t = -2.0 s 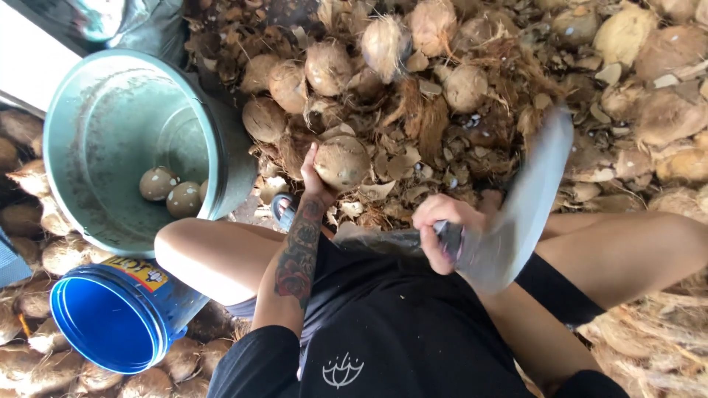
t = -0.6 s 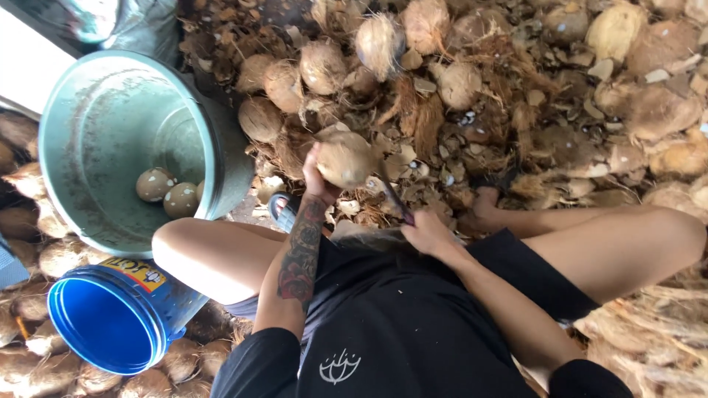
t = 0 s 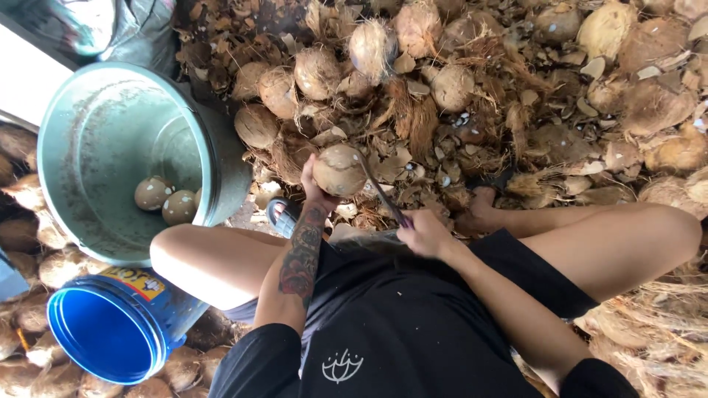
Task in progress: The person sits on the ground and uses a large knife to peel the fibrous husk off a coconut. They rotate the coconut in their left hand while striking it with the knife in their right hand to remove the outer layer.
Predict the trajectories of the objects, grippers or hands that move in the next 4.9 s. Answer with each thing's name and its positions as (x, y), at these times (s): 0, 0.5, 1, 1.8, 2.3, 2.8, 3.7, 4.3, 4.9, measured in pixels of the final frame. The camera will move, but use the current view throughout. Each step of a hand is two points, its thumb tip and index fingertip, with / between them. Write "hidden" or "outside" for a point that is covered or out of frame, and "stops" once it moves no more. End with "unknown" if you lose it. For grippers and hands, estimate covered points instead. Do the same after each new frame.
round tan coconut: (340, 170) (338, 168) (343, 159) (349, 164) (353, 158) (341, 161) (347, 156) (345, 164) (340, 156)
large curved knife: (379, 191) (448, 216) (410, 159) (476, 219) (386, 185) (377, 187) (410, 162) (391, 179) (385, 198)
left hand: (313, 156)/(339, 151) (313, 156)/(337, 153) (299, 142)/(332, 134) (325, 150)/(345, 146) (336, 148)/(351, 140) (324, 145)/(340, 142) (324, 133)/(344, 129) (321, 139)/(342, 138) (322, 147)/(343, 145)
right hand: (399, 237)/(411, 240) (402, 231)/(411, 236) (409, 217)/(409, 221) (393, 220)/(403, 229) (398, 237)/(406, 241) (390, 220)/(392, 214) (407, 227)/(406, 229) (403, 232)/(408, 235) (391, 241)/(394, 241)

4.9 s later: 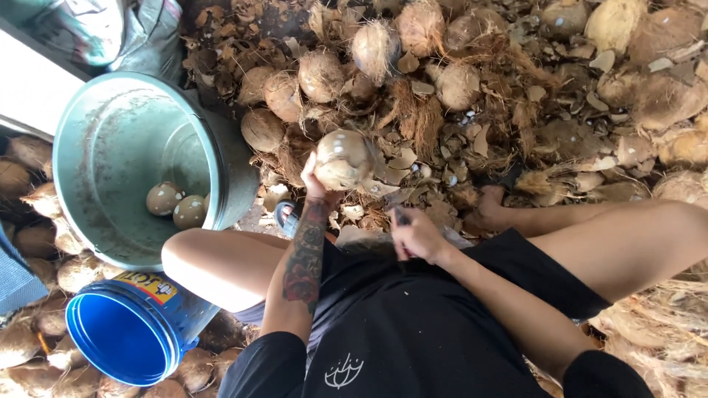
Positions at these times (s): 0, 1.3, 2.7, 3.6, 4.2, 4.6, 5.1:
round tan coconut: (344, 160) (347, 169) (342, 162) (357, 170) (345, 163) (347, 161) (355, 172)
large curved knife: (389, 201) (389, 192) (488, 204) (389, 194) (449, 244) (406, 176) (398, 185)
right hand: (396, 245)/(399, 244) (401, 240)/(408, 248) (414, 225)/(417, 232) (404, 243)/(413, 250) (391, 248)/(395, 250) (406, 236)/(409, 240) (404, 242)/(410, 245)

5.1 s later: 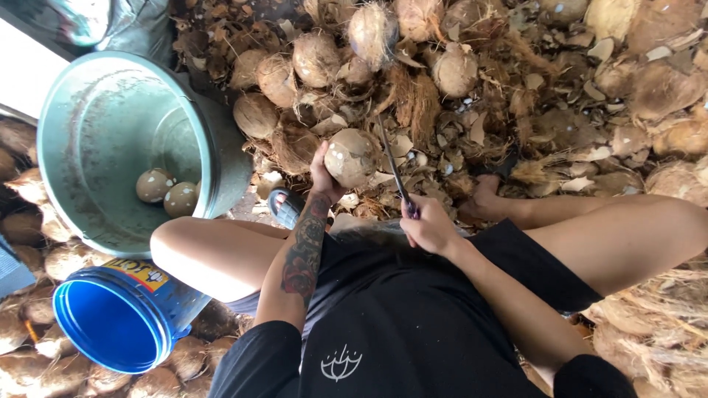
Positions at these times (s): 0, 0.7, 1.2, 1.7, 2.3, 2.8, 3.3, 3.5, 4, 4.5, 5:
round tan coconut: (351, 158) (346, 152) (337, 152) (345, 154) (351, 158) (341, 147) (344, 151) (347, 161) (352, 155) (344, 155) (345, 152)
large curved knife: (395, 170) (402, 172) (414, 178) (408, 199) (395, 186) (498, 173) (396, 167) (440, 214) (417, 165) (400, 176) (396, 194)
left hand: (324, 139)/(350, 138) (315, 134)/(345, 129) (306, 124)/(339, 118) (320, 132)/(346, 130) (332, 133)/(351, 132) (314, 135)/(333, 125) (315, 127)/(339, 120) (329, 135)/(346, 140) (327, 136)/(347, 129) (320, 126)/(346, 124) (317, 134)/(340, 128)

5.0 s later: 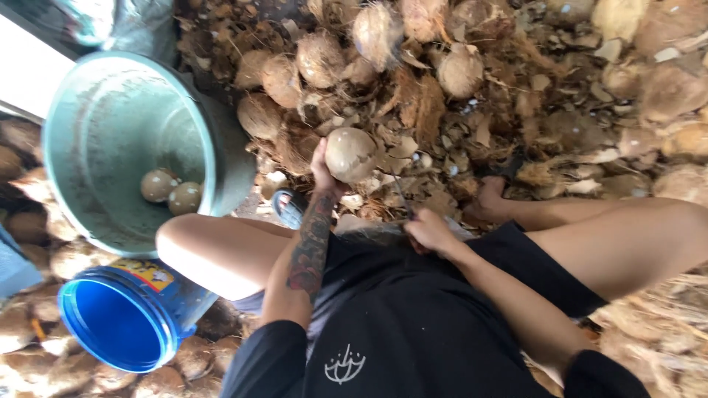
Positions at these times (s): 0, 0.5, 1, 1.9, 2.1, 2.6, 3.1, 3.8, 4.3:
large curved knife: (402, 197) (385, 182) (472, 152) (414, 175) (462, 240) (448, 177) (410, 161) (416, 164) (423, 175)
left hand: (323, 137)/(345, 130) (323, 140)/(346, 134) (293, 145)/(337, 123) (332, 138)/(352, 130) (338, 140)/(354, 139) (331, 142)/(350, 137) (320, 132)/(340, 123) (333, 142)/(349, 135) (312, 141)/(349, 133)
right hand: (406, 232)/(411, 246) (406, 228)/(414, 230) (416, 227)/(422, 209) (399, 242)/(411, 244) (397, 228)/(400, 227) (406, 227)/(423, 235) (412, 220)/(413, 217) (405, 221)/(409, 233) (421, 218)/(424, 219)

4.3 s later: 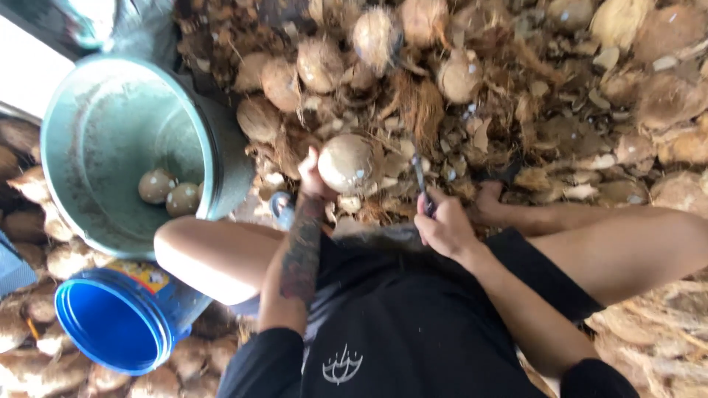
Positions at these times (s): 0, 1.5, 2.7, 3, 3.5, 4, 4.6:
round tan coconut: (348, 164) (350, 154) (350, 150) (346, 162) (347, 163) (334, 149) (348, 159)
large curved knife: (420, 179) (389, 185) (425, 163) (414, 196) (475, 172) (424, 167) (405, 169)
left hand: (310, 143)/(347, 136) (336, 141)/(346, 130) (311, 131)/(345, 124) (321, 149)/(340, 145) (323, 148)/(344, 148) (297, 127)/(333, 124) (309, 137)/(343, 125)
right hand: (417, 222)/(420, 223) (395, 232)/(398, 230) (407, 208)/(412, 220) (398, 220)/(387, 218) (415, 216)/(429, 226) (416, 215)/(414, 213) (403, 207)/(406, 210)

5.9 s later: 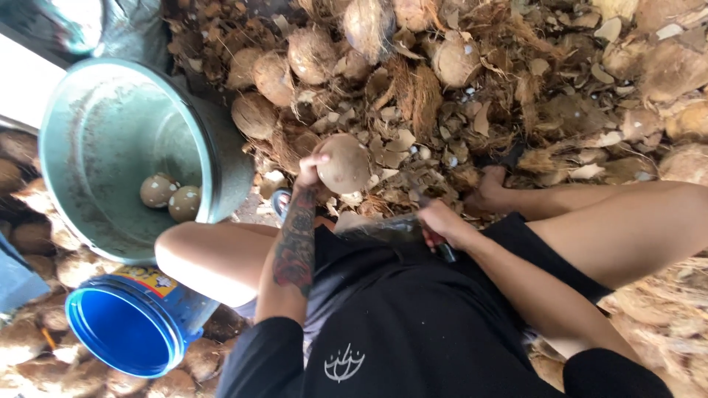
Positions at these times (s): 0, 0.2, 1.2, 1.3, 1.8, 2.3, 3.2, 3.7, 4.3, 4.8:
round tan coconut: (344, 164) (340, 159) (343, 156) (338, 149) (360, 157) (353, 154) (353, 153) (355, 151) (349, 150) (357, 160)
large curved knife: (425, 210) (402, 172) (406, 206) (421, 201) (499, 246) (425, 155) (428, 178) (391, 181) (472, 117) (405, 193)
left hand: (327, 157)/(342, 133) (322, 154)/(339, 127) (328, 148)/(339, 124) (311, 144)/(334, 125) (332, 144)/(357, 140) (321, 139)/(347, 135) (325, 140)/(348, 130) (325, 138)/(352, 134) (312, 138)/(341, 126) (339, 138)/(353, 135)
right hand: (417, 224)/(423, 236) (408, 225)/(413, 232) (406, 229)/(411, 234) (415, 226)/(416, 230) (405, 238)/(413, 240) (412, 219)/(419, 222) (405, 267)/(416, 263) (407, 227)/(420, 230) (421, 198)/(431, 188) (408, 210)/(412, 212)

